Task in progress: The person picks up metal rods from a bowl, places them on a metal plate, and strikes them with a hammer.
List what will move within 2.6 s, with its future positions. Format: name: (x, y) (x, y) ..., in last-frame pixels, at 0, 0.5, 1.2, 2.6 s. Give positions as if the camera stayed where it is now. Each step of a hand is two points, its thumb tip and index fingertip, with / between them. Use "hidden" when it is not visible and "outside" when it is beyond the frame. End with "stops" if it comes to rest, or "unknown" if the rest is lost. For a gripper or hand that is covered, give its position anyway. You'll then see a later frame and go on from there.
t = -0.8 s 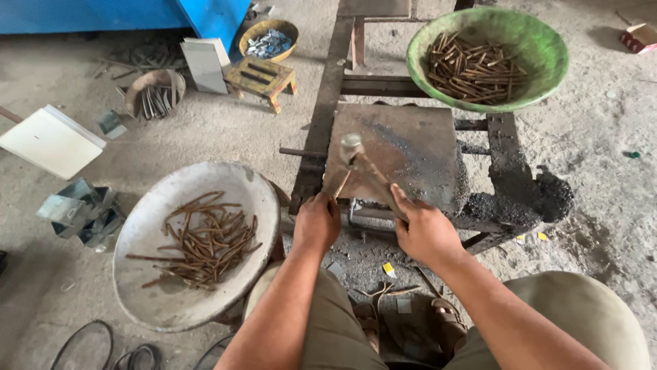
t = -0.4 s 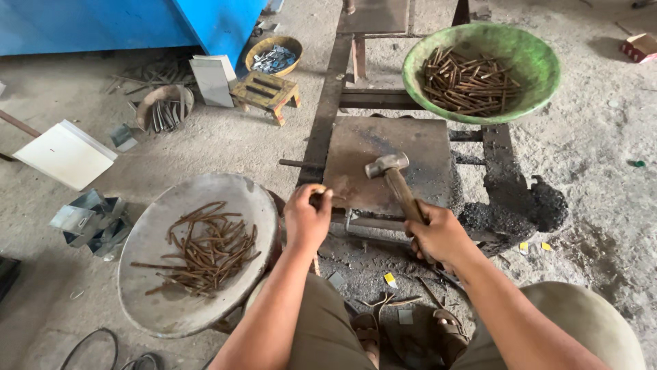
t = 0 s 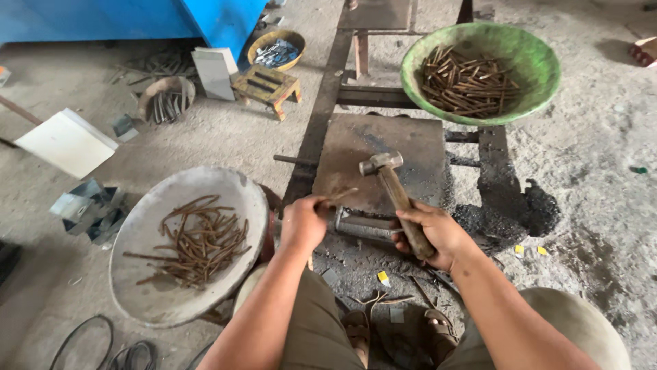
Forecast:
hammer with wooden handle: (395, 189) (391, 174) (364, 195) (437, 138)
right hand: (404, 213)/(399, 201) (395, 224)/(408, 185) (377, 224)/(383, 187) (414, 192)/(434, 155)

